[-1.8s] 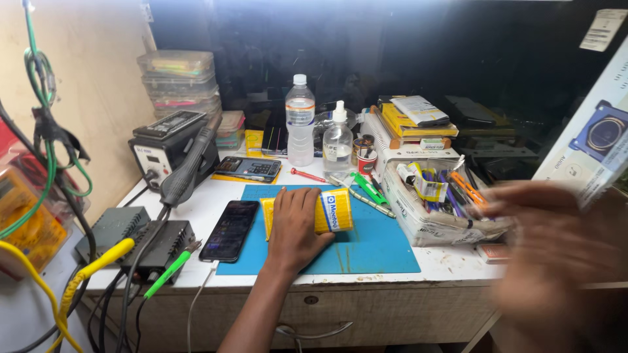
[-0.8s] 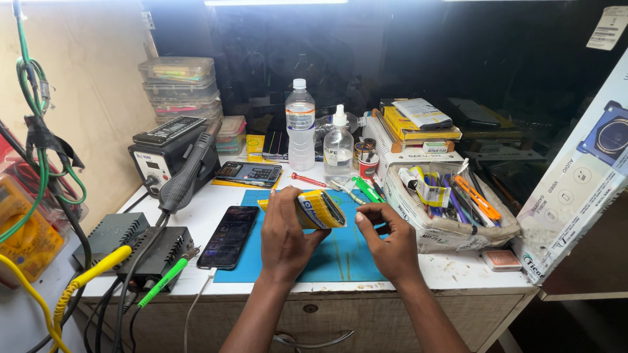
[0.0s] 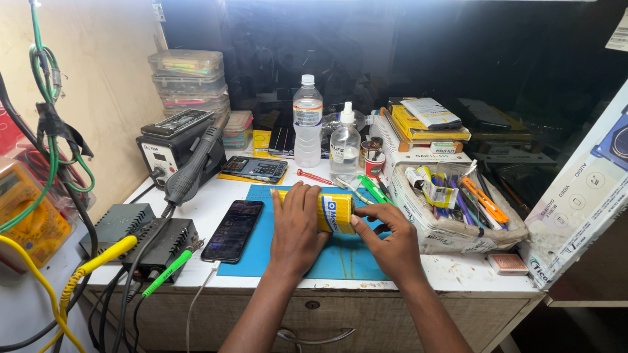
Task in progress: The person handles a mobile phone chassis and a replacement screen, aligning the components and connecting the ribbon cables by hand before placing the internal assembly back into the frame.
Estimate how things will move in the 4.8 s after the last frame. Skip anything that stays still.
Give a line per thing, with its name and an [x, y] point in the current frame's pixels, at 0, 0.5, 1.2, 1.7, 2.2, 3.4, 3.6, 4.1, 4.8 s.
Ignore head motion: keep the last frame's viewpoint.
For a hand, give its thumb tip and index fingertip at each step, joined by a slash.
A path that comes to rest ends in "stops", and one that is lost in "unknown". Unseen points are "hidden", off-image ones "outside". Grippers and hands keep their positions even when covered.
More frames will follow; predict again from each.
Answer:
yellow padded pouch: [322, 211] [325, 213] [322, 209] [331, 211] [329, 208] [311, 213] [314, 228] [303, 202] [249, 194]
teal phone chassis with battery: hidden hidden [361, 206] [384, 196] [400, 194] [383, 202] [377, 206] stops
left hand: [326, 234]/[319, 188] [321, 237]/[323, 190] [325, 234]/[318, 183] [338, 236]/[324, 180] [322, 224]/[312, 187] [317, 204]/[286, 193] [339, 220]/[288, 196] [331, 212]/[274, 193] [250, 186]/[249, 200]
right hand: [354, 221]/[356, 211] [353, 223]/[351, 212] [380, 205]/[374, 202] [393, 200]/[385, 198] [420, 196]/[415, 193] [404, 198]/[403, 193] [396, 199]/[393, 194] stops

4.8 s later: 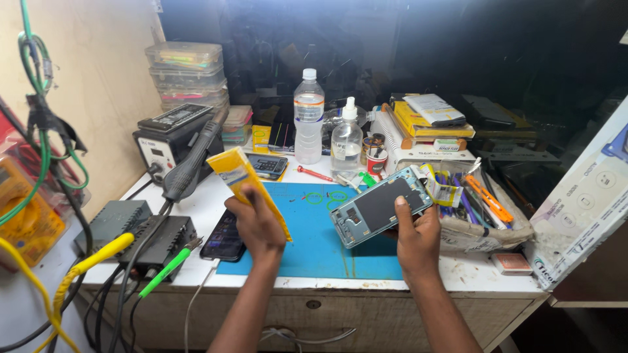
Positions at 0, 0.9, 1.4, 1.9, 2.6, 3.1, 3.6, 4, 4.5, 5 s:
yellow padded pouch: [249, 191] [261, 152] stops
teal phone chassis with battery: [381, 207] [376, 206] [363, 212] [334, 204] [329, 197] [319, 198] [311, 200] [308, 200] [293, 198] [296, 194]
dark phone back cover: hidden hidden hidden hidden hidden [337, 202] [341, 201] [347, 193] [349, 191] [341, 206]
left hand: [251, 184]/[249, 198] [284, 152]/[275, 153] [339, 182]/[355, 197] [356, 209]/[328, 187] [346, 194]/[333, 187] [324, 189]/[343, 190] [306, 183]/[333, 185] [301, 184]/[320, 184] [283, 186]/[301, 184] [291, 182]/[303, 183]
right hand: [400, 199]/[402, 189] [395, 197]/[391, 191] [383, 196]/[380, 190] [339, 172]/[331, 185] [341, 182]/[332, 179] [345, 182]/[335, 186] [351, 183]/[341, 186] [359, 180]/[350, 184] [359, 178]/[352, 181] [349, 186]/[342, 190]

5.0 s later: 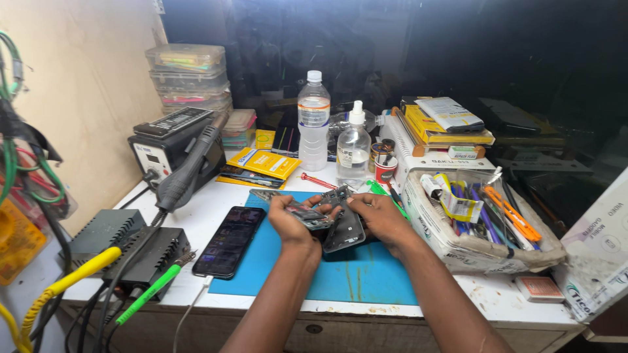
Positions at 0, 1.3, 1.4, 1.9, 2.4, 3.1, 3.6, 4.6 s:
teal phone chassis with battery: [291, 209] [275, 240] [274, 241] [275, 244] [291, 248] [324, 186] [324, 190] [322, 200]
dark phone back cover: [341, 222] [313, 213] [309, 207] [289, 205] [271, 202] stops
left hand: [286, 196]/[300, 197] [262, 236]/[303, 230] [261, 237]/[301, 230] [261, 238]/[298, 229] [281, 247]/[318, 250] [321, 183]/[349, 188] [328, 194]/[343, 193] [326, 169]/[328, 173]
right hand: [350, 200]/[343, 204] [318, 201]/[314, 194] [307, 198]/[306, 192] [296, 197]/[295, 187] [314, 203]/[303, 208] [342, 164]/[334, 150] [340, 172]/[336, 158] [334, 182]/[331, 163]

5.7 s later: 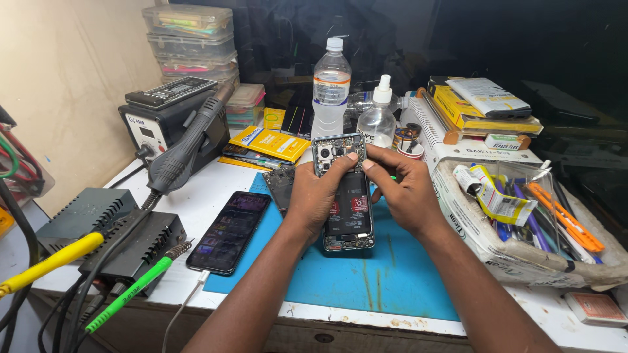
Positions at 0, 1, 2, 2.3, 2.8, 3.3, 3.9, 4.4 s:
left hand: [353, 158]/[355, 167] [350, 160]/[358, 169] [356, 169]/[351, 159] [358, 169]/[350, 158] [357, 166]/[349, 155] [356, 164]/[352, 156] [356, 164]/[348, 153] [347, 160]/[341, 149]

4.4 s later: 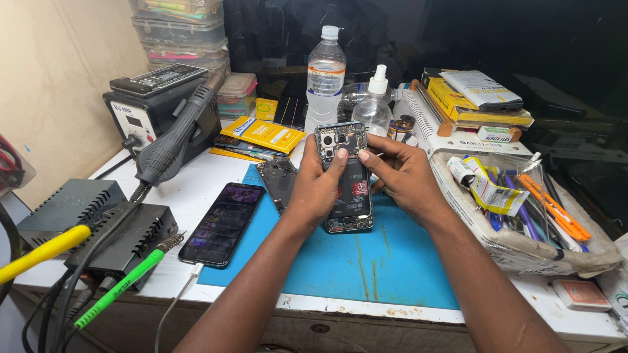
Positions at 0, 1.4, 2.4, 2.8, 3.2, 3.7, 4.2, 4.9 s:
teal phone chassis with battery: [345, 178] [338, 181] [343, 180] [347, 170] [349, 154] [350, 152] [354, 150] [348, 175]
left hand: [344, 149]/[337, 139] [346, 156]/[331, 141] [355, 152]/[342, 135] [357, 153]/[342, 127] [357, 151]/[340, 133] [356, 152]/[340, 132] [359, 152]/[343, 130] [348, 148]/[341, 137]
right hand: [362, 158]/[358, 137] [358, 155]/[351, 141] [366, 154]/[357, 140] [372, 150]/[364, 130] [374, 147]/[366, 124] [371, 155]/[363, 131] [373, 157]/[364, 130] [365, 152]/[358, 132]

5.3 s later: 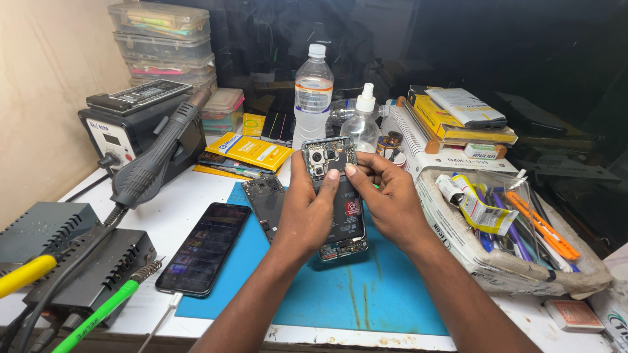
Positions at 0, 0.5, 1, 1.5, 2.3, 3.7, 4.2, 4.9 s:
left hand: [334, 171]/[324, 154] [341, 174]/[330, 160] [342, 175]/[332, 163] [342, 174]/[330, 162] [332, 170]/[325, 164] [338, 181]/[325, 169] stops

